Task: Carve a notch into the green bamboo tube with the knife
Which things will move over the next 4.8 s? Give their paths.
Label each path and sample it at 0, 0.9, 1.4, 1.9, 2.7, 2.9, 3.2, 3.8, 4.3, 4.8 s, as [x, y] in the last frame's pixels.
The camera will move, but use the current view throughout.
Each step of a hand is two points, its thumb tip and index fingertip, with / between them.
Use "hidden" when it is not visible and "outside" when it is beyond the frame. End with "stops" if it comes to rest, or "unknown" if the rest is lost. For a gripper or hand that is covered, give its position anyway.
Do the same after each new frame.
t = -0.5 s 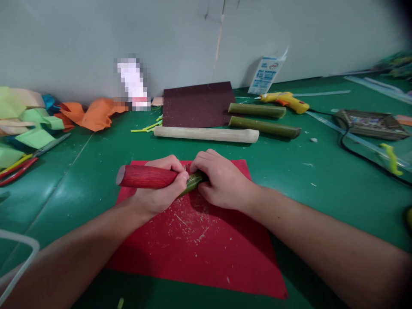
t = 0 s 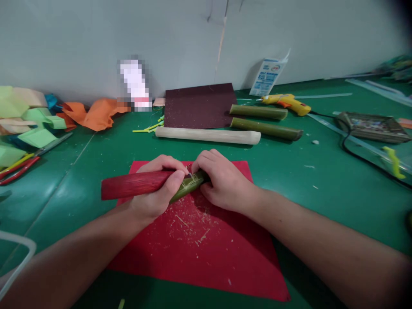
red-handled carving knife: [148, 183] [149, 172] [152, 173] [159, 188] [183, 231] [167, 251] [163, 255] [156, 173] [157, 183] [167, 259]
short green bamboo tube with notch: [192, 183] [189, 188] [190, 194] [193, 197] [200, 181] [196, 187] [194, 192] [189, 199] [189, 198] [193, 191]
left hand: [183, 169]/[185, 175] [177, 168]/[183, 182] [169, 188]/[181, 184] [193, 212]/[190, 197] [201, 206]/[188, 208] [200, 215]/[186, 215] [203, 258]/[185, 220] [174, 172]/[175, 178] [180, 186]/[185, 191] [196, 240]/[178, 238]
right hand: [206, 181]/[197, 178] [205, 181]/[194, 179] [204, 181]/[191, 183] [202, 181]/[192, 186] stops

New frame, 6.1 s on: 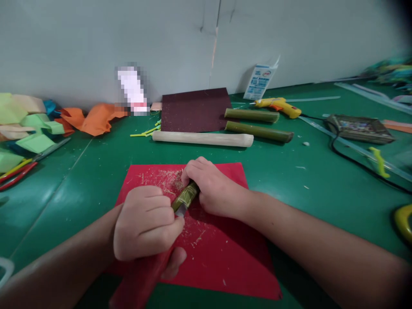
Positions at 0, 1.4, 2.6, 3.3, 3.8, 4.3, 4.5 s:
red-handled carving knife: [151, 262] [158, 166] [161, 168] [162, 173] [155, 173] [152, 193] [149, 207]
left hand: [181, 240]/[185, 234] [171, 157]/[165, 172] [157, 151]/[159, 155] [161, 159]/[154, 167] [153, 151]/[154, 153] unknown
right hand: [200, 190]/[188, 188] [184, 203]/[178, 187] [184, 197]/[179, 187] [183, 197]/[178, 187] [186, 200]/[178, 189] stops

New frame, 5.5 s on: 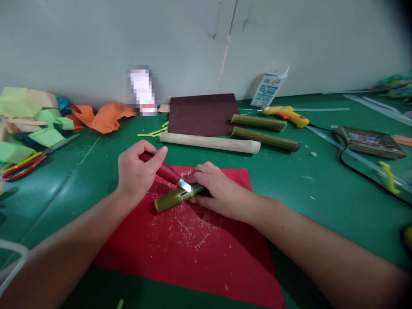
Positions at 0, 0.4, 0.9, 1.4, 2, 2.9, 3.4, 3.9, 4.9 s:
red-handled carving knife: [165, 172] [167, 172] [168, 171] [167, 172] [167, 171] [161, 188] [161, 180] [161, 173] [163, 171]
short green bamboo tube with notch: [182, 195] [182, 195] [183, 194] [182, 194] [182, 194] [189, 188] [188, 188] [183, 192] [186, 186]
left hand: [165, 149]/[160, 159] [167, 151]/[160, 160] [169, 153]/[161, 162] [169, 152]/[162, 166] [167, 151]/[161, 161] [186, 179]/[185, 190] [196, 215]/[194, 223] [147, 126]/[148, 155] [168, 148]/[161, 161]
right hand: [191, 198]/[185, 189] [191, 197]/[184, 188] [190, 197]/[184, 189] [192, 195]/[187, 189] [191, 196]/[185, 189] [189, 193]/[185, 191] [191, 190]/[183, 192] [190, 195]/[184, 188] [198, 181]/[190, 176]

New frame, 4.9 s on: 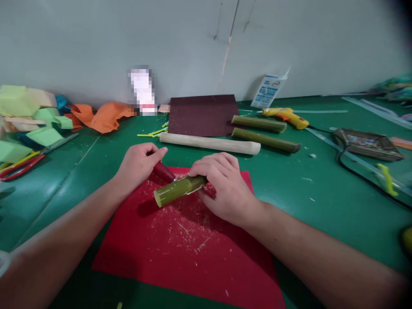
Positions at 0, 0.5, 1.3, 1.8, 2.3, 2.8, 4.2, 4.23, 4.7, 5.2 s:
red-handled carving knife: [163, 172] [155, 168] [155, 168] [155, 168] [155, 168] [155, 168] hidden hidden [161, 177] [135, 155]
short green bamboo tube with notch: [187, 186] [195, 173] [204, 163] [207, 165] [207, 165] [199, 156] [188, 182] [188, 182] [189, 172] [191, 174]
small pale bamboo chip: hidden hidden [211, 167] [214, 171] [211, 174] [208, 168] hidden hidden [190, 188] [190, 188]
left hand: [168, 148]/[161, 161] [192, 182]/[191, 169] [196, 181]/[200, 159] [196, 187]/[201, 174] [196, 188]/[201, 171] [202, 185]/[207, 167] [177, 163]/[183, 173] [173, 151]/[181, 167] [155, 172]/[164, 174] [144, 166]/[145, 162]
right hand: [199, 182]/[191, 177] [203, 174]/[198, 161] [203, 169]/[207, 174] [204, 174]/[207, 174] [205, 180]/[203, 176] [210, 174]/[207, 175] [199, 182]/[197, 170] [199, 183]/[198, 171] [199, 181]/[196, 168] [197, 186]/[198, 177]

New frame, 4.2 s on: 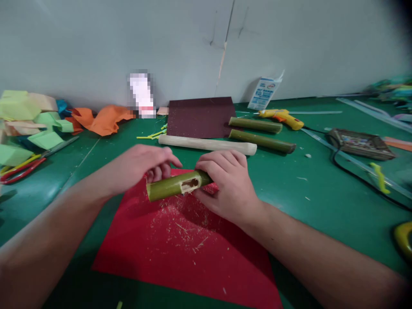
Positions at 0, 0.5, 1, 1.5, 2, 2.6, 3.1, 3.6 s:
red-handled carving knife: hidden [160, 179] [134, 157] [134, 175] [147, 154] [151, 157] [154, 150] [152, 151]
short green bamboo tube with notch: [185, 183] [187, 173] [189, 175] [185, 183] [186, 186] [184, 190] stops
left hand: [170, 153]/[178, 168] [153, 174]/[162, 175] [142, 168]/[143, 164] [139, 176]/[139, 163] [156, 149]/[160, 151] [169, 152]/[168, 154] [168, 132]/[166, 153] [169, 138]/[167, 150]
right hand: [196, 183]/[195, 172] [196, 181]/[194, 170] [195, 187]/[195, 178] [193, 192]/[190, 183] [191, 195]/[187, 186] [187, 198]/[181, 185] [185, 197]/[183, 187] [185, 197]/[183, 194]

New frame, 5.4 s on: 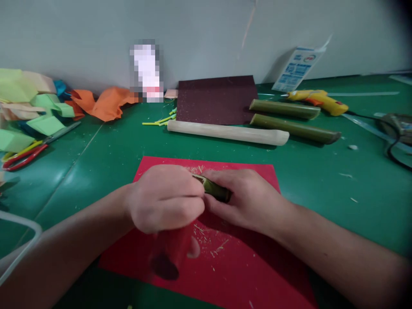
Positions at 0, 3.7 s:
short green bamboo tube with notch: [207, 186] [200, 168]
right hand: [208, 194]/[204, 195] [221, 168]/[209, 159]

